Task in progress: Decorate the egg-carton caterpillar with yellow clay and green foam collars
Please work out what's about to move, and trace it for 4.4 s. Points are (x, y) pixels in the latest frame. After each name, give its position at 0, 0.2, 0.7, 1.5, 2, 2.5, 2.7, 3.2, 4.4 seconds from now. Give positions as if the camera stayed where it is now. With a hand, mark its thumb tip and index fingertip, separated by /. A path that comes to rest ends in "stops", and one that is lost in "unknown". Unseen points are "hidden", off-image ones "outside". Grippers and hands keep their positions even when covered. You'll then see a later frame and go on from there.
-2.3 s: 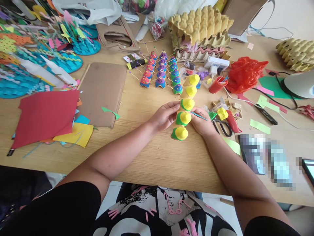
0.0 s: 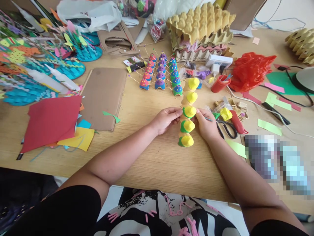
yellow and green egg-carton strip: (189, 112) (189, 110) (187, 116) (183, 116) (182, 117) (184, 114) stops
thin blue sculpting tool: (207, 119) (207, 119) (204, 121) (198, 119) (198, 119) (200, 118) (201, 117) (208, 107) (198, 120)
left hand: (185, 110)/(183, 113) (184, 108)/(184, 112) (182, 111)/(178, 122) (177, 109)/(173, 119) (177, 108)/(173, 119) (179, 112)/(174, 118) (179, 112)/(175, 116) (182, 113)/(183, 110) (186, 116)/(185, 113)
right hand: (195, 108)/(193, 120) (194, 107)/(195, 120) (194, 113)/(199, 123) (190, 113)/(191, 121) (189, 114)/(192, 123) (193, 112)/(190, 118) (193, 110)/(189, 114) (201, 104)/(204, 103) (185, 117)/(184, 119)

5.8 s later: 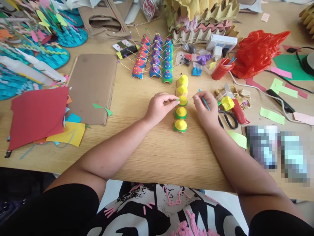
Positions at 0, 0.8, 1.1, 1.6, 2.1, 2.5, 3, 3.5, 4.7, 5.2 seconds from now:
yellow and green egg-carton strip: (182, 102) (182, 100) (182, 101) (185, 97) (187, 97) (187, 96) (186, 97) (187, 97) (185, 100) (180, 99)
thin blue sculpting tool: (205, 101) (198, 104) (195, 103) (199, 101) (201, 101) stops
left hand: (178, 101)/(178, 100) (177, 98)/(177, 101) (178, 100)/(178, 101) (179, 100)/(181, 97) (178, 100)/(179, 95) (177, 98)/(178, 94) (180, 101)/(179, 100) (180, 100)/(176, 93) (182, 96)/(177, 93) (176, 92)/(175, 90)
right hand: (193, 94)/(194, 98) (182, 101)/(184, 96) (180, 102)/(181, 96) (184, 96)/(186, 94) (187, 94)/(189, 93) (187, 95)/(189, 93) (186, 97)/(188, 93) (187, 97)/(188, 93) (185, 101)/(188, 95) (192, 98)/(190, 93)

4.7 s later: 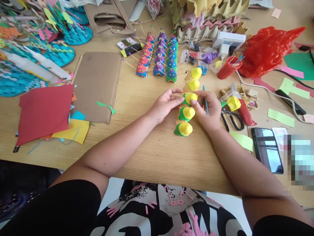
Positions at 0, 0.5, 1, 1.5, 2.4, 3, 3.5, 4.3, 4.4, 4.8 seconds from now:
yellow and green egg-carton strip: (190, 99) (184, 99) (180, 96) (181, 95) (181, 95) (181, 95) (181, 95) (183, 97) stops
thin blue sculpting tool: (206, 102) (208, 101) (211, 101) (202, 106) (200, 105) (199, 106) (199, 106) (199, 110) stops
left hand: (186, 95)/(182, 92) (181, 91)/(179, 89) (174, 88)/(176, 85) (177, 87)/(179, 88) (179, 86)/(180, 88) (177, 87)/(179, 88) (174, 88)/(178, 85) (172, 85)/(182, 91) (174, 87)/(182, 91) (175, 88)/(181, 91)
right hand: (189, 101)/(192, 95) (198, 97)/(195, 92) (196, 97)/(199, 96) (188, 102)/(189, 103) (183, 100)/(188, 103) (185, 101)/(187, 103) (183, 100)/(187, 105) (184, 103)/(185, 108) stops

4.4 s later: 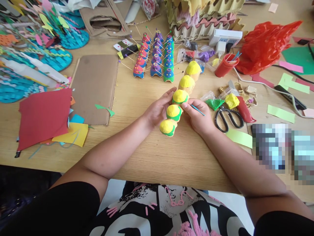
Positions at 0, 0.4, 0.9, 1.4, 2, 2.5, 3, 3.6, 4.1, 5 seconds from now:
yellow and green egg-carton strip: (180, 98) (180, 97) (180, 96) (180, 96) (184, 97) (184, 100) (185, 101) (185, 101) (192, 98) (193, 94)
left hand: (171, 87)/(179, 91) (172, 88)/(178, 90) (170, 86)/(179, 89) (172, 87)/(178, 88) (174, 91)/(177, 87) (177, 93)/(186, 92) (180, 93)/(182, 99) (180, 92)/(184, 102) (180, 91)/(181, 100) (182, 95)/(186, 98)
right hand: (181, 103)/(183, 109) (183, 103)/(183, 108) (184, 102)/(183, 108) (183, 105)/(181, 107) (192, 96)/(191, 107) (194, 97)/(192, 108) (193, 96)/(193, 108) (193, 95)/(192, 108) (201, 89)/(198, 103) (202, 88)/(199, 105)

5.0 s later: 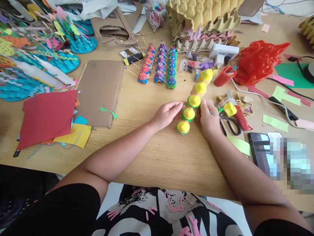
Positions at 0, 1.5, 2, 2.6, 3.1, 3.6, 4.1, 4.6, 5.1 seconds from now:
yellow and green egg-carton strip: (194, 102) (189, 108) stops
thin blue sculpting tool: hidden (206, 111) (206, 111) (204, 111) (204, 111) (204, 110) (207, 110) (223, 108) (201, 109)
left hand: (184, 102)/(187, 105) (188, 108)/(184, 107) (188, 109)/(184, 106) (187, 108)/(186, 105) (189, 108)/(186, 106) (182, 97)/(181, 105) (180, 99)/(179, 99) (178, 100)/(180, 106) (179, 110)/(180, 113)
right hand: (203, 96)/(200, 112) (194, 100)/(188, 112) (194, 101)/(189, 113) (198, 102)/(189, 114) (199, 104)/(188, 114) (200, 101)/(191, 113) (193, 105)/(193, 108) (218, 93)/(207, 99) (188, 108)/(189, 102)

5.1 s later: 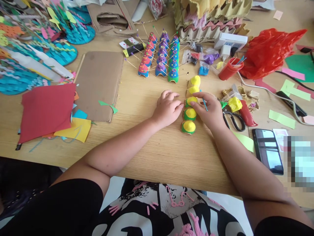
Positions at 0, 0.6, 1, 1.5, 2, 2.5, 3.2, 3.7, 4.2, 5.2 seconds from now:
yellow and green egg-carton strip: (192, 102) (198, 95) (188, 100) (187, 104) (185, 105) (186, 105) (185, 104) stops
thin blue sculpting tool: (205, 104) (215, 100) (206, 106) (214, 108) (205, 112) (208, 109) (204, 110) stops
left hand: (181, 104)/(182, 107) (184, 94)/(187, 97) (183, 89)/(188, 97) (186, 94)/(185, 103) (190, 94)/(186, 106) (190, 95)/(187, 105) (189, 96)/(188, 106) (189, 96)/(187, 107) (188, 96)/(186, 107) (190, 97)/(186, 110)
right hand: (191, 102)/(192, 96) (198, 95)/(200, 89) (192, 105)/(192, 97) (197, 106)/(203, 103) (189, 109)/(191, 107) (189, 109)/(194, 108) (188, 108)/(194, 109) stops

